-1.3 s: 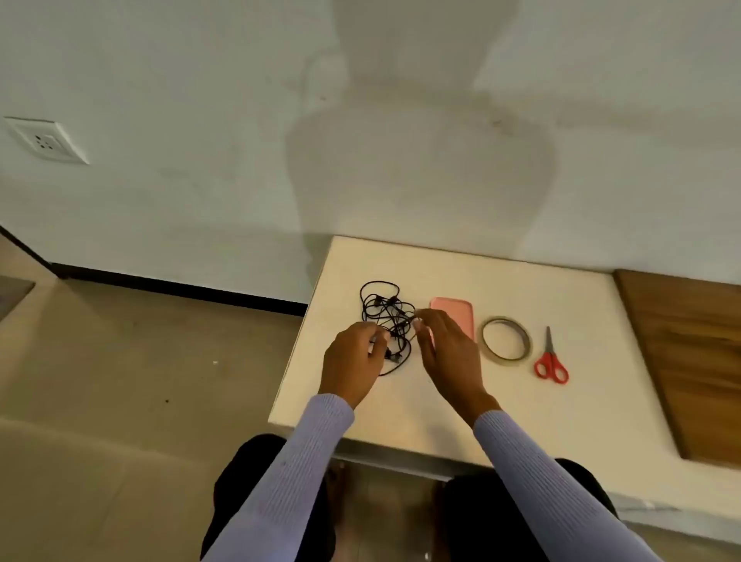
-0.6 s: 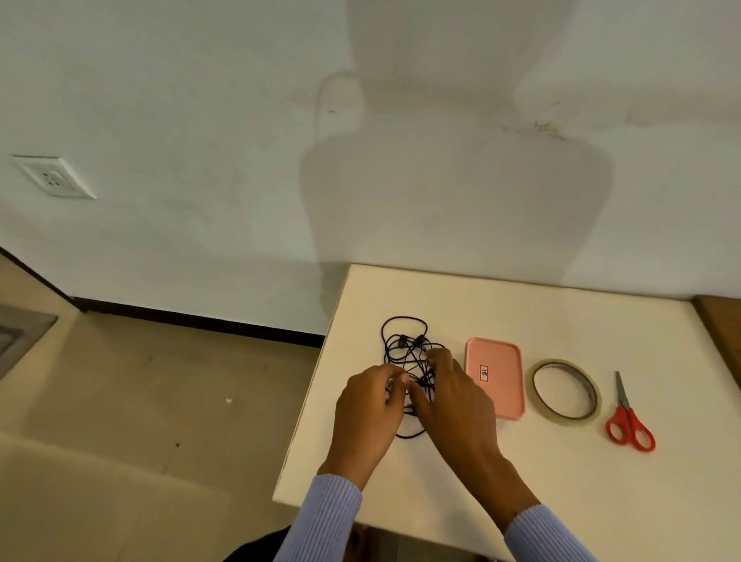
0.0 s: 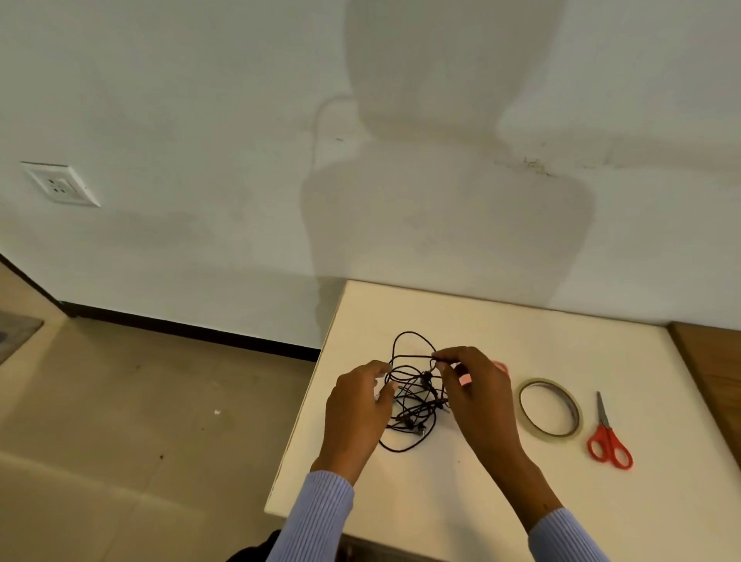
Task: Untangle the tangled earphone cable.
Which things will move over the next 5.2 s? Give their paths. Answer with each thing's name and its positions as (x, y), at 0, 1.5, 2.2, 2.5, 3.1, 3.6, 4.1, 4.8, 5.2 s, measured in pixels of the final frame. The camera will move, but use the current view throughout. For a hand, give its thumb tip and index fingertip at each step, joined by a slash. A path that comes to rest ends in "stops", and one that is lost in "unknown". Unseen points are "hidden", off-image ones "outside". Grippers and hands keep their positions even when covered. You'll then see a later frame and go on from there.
black earphones with grey inline remote: (415, 373) (424, 300) (449, 284) (470, 294) (481, 280) (499, 248) (476, 290) (536, 277) (495, 296)
left hand: (394, 375)/(390, 356) (429, 292)/(421, 289) (442, 345)/(437, 330) (428, 313)/(421, 304) (434, 302)/(435, 254) (421, 336)/(423, 332) (493, 255)/(491, 242) (416, 322)/(413, 316) (504, 279)/(504, 254)
right hand: (442, 364)/(432, 355) (449, 338)/(460, 299) (459, 265)/(451, 274) (508, 272)/(506, 273) (472, 281)/(458, 295) (530, 233)/(502, 246) (461, 302)/(456, 296) (548, 270)/(539, 274) (465, 309)/(465, 302)

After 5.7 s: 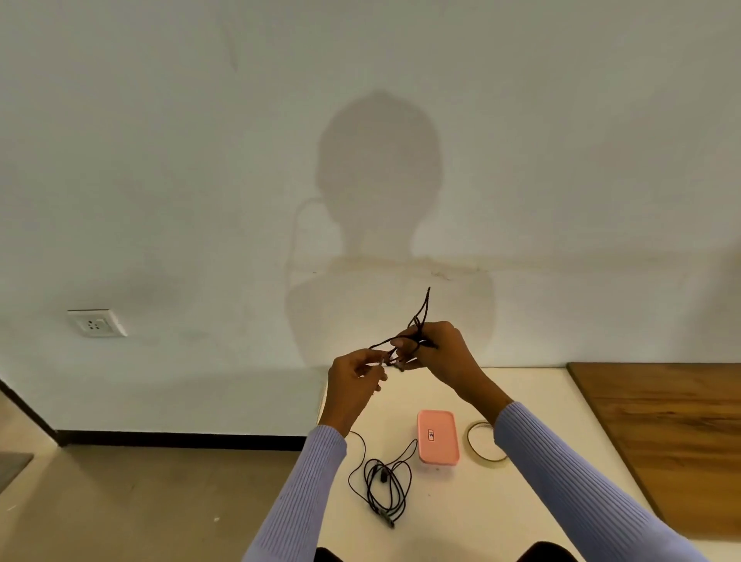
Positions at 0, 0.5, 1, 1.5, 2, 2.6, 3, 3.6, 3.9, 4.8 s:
black earphones with grey inline remote: (412, 336) (426, 370) (446, 487) (442, 499) (438, 491) (438, 497) (428, 496) (430, 498) (436, 496) (435, 514)
all-black earphones: (383, 484) (383, 484) (383, 484) (383, 484) (383, 484) (375, 469) (363, 436) (372, 447) stops
left hand: (378, 370)/(384, 356) (386, 411)/(386, 410) (405, 491)/(407, 485) (431, 482)/(438, 482) (437, 486)/(438, 480) (395, 494)/(399, 509) (392, 446)/(396, 457) (405, 515)/(410, 480) (409, 497)/(424, 486) (424, 481)/(417, 481)
right hand: (398, 342)/(398, 341) (432, 367)/(425, 365) (441, 490)/(441, 488) (442, 513)/(445, 505) (441, 497)/(439, 500) (434, 493)/(442, 505) (425, 495)/(429, 501) (417, 485)/(418, 506) (429, 483)/(432, 509) (458, 486)/(461, 468)

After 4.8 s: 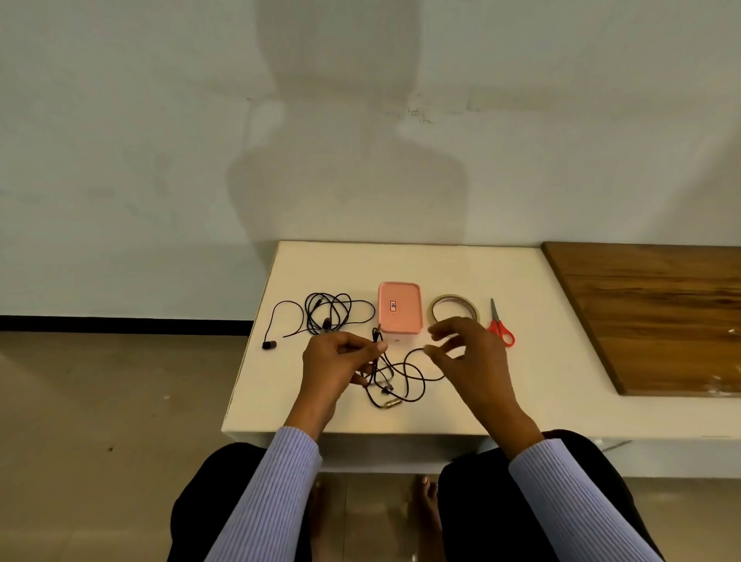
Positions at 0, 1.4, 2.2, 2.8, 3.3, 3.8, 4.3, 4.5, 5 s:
black earphones with grey inline remote: (394, 377) (396, 365) (383, 367) (384, 350) (380, 370) (382, 359) (378, 369) (379, 361) (391, 369)
left hand: (383, 344)/(375, 345) (358, 343)/(361, 337) (367, 328)/(367, 320) (328, 315)/(326, 308) (375, 330)/(381, 314) (329, 321)/(337, 308) (368, 325)/(378, 313) (330, 318)/(338, 305) (389, 339)/(390, 318)
right hand: (422, 348)/(427, 331) (459, 322)/(452, 316) (377, 334)/(368, 321) (415, 318)/(413, 313) (374, 332)/(372, 328) (417, 322)/(416, 316) (378, 330)/(377, 328) (412, 326)/(410, 320) (388, 331)/(388, 330)

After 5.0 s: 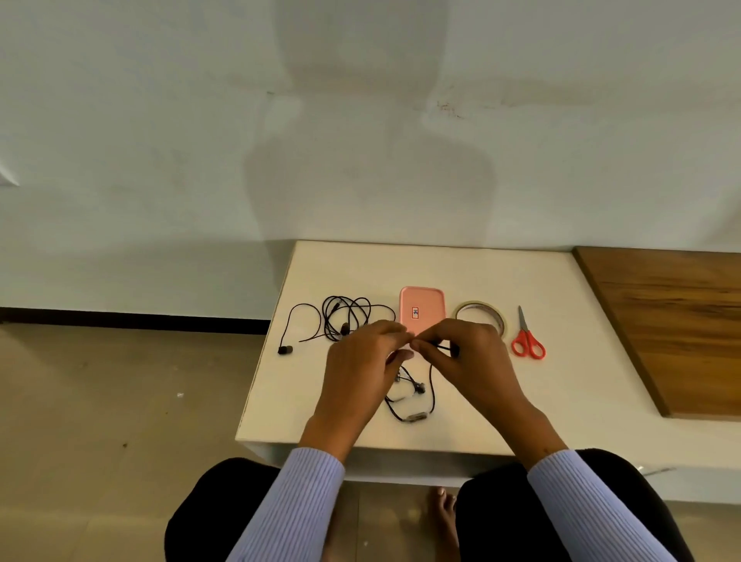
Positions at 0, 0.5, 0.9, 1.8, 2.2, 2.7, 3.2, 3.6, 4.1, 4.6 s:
black earphones with grey inline remote: (417, 385) (411, 379) (410, 377) (422, 382) (417, 377) (438, 377) (416, 326) (430, 339) (418, 324) (426, 319)
left hand: (415, 351)/(416, 328) (394, 343)/(390, 341) (360, 342)/(381, 305) (405, 348)/(415, 317) (402, 331)/(396, 331) (387, 330)/(400, 297) (365, 319)/(370, 315) (408, 357)/(417, 318) (379, 322)/(386, 313) (426, 316)/(424, 301)
right hand: (414, 343)/(414, 341) (429, 345)/(428, 343) (438, 339)/(438, 336) (430, 340)/(429, 336) (435, 336)/(434, 331) (438, 333)/(437, 331) (457, 336)/(453, 330) (428, 339)/(426, 336) (445, 336)/(438, 322) (429, 321)/(432, 304)

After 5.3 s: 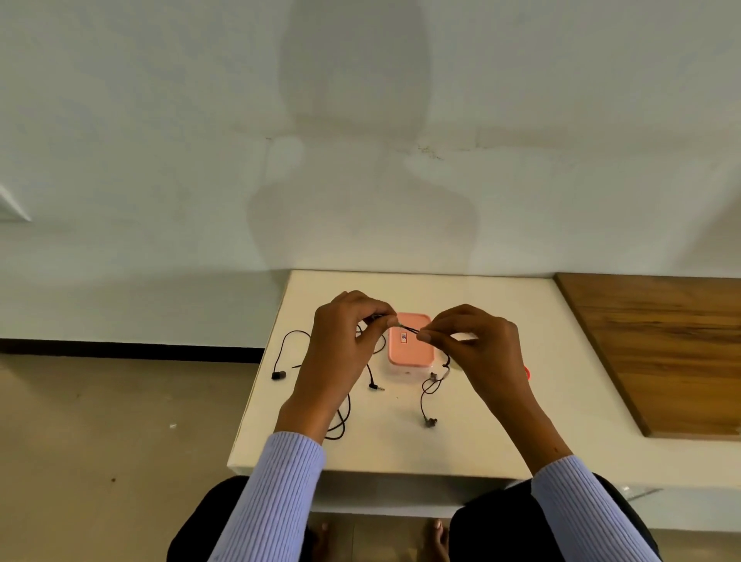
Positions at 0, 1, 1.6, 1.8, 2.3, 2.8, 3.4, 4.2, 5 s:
black earphones with grey inline remote: (408, 329) (405, 321) (387, 334) (385, 340) (392, 369) (400, 355) (394, 351) (386, 379) (391, 368)
left hand: (392, 315)/(394, 312) (372, 303)/(374, 299) (342, 315)/(347, 311) (338, 318)/(344, 314) (348, 338)/(355, 317) (387, 346)/(391, 347) (364, 337)/(368, 337) (394, 342)/(402, 340) (373, 335)/(378, 337)
right hand: (422, 333)/(423, 329) (432, 321)/(430, 322) (428, 350)/(423, 350) (430, 358)/(420, 355) (425, 357)/(421, 356) (413, 359)/(412, 359) (422, 355)/(418, 359) (402, 349)/(401, 348) (416, 350)/(415, 352)

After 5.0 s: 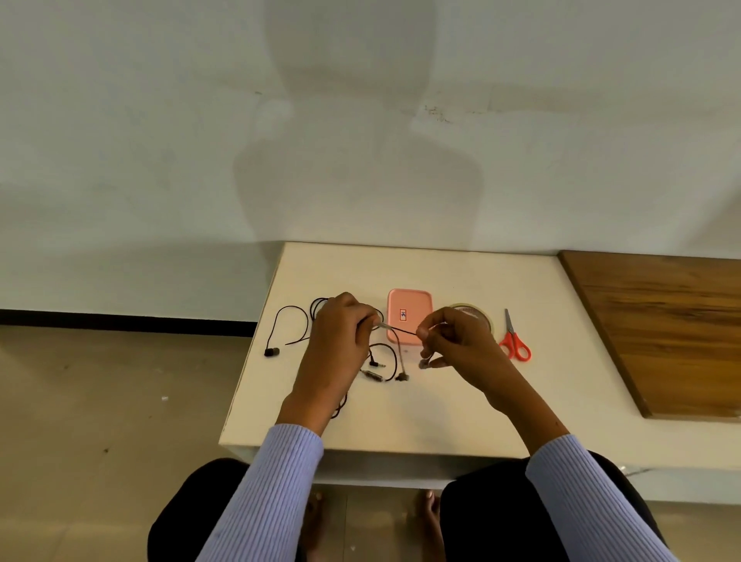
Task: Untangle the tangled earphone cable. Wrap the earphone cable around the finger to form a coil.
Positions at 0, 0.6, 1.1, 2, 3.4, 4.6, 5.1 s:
black earphones with grey inline remote: (391, 348) (377, 356) (371, 353) (393, 423) (374, 404) (387, 393) (385, 403)
left hand: (373, 313)/(378, 315) (364, 312)/(369, 310) (354, 315)/(356, 313) (338, 343)/(345, 336) (345, 325)/(330, 303) (361, 329)/(371, 332) (371, 337)/(376, 301)
right hand: (418, 330)/(417, 332) (393, 341)/(393, 332) (432, 343)/(426, 341) (451, 367)/(449, 350) (377, 334)/(364, 323) (384, 323)/(386, 315) (374, 342)/(366, 346)

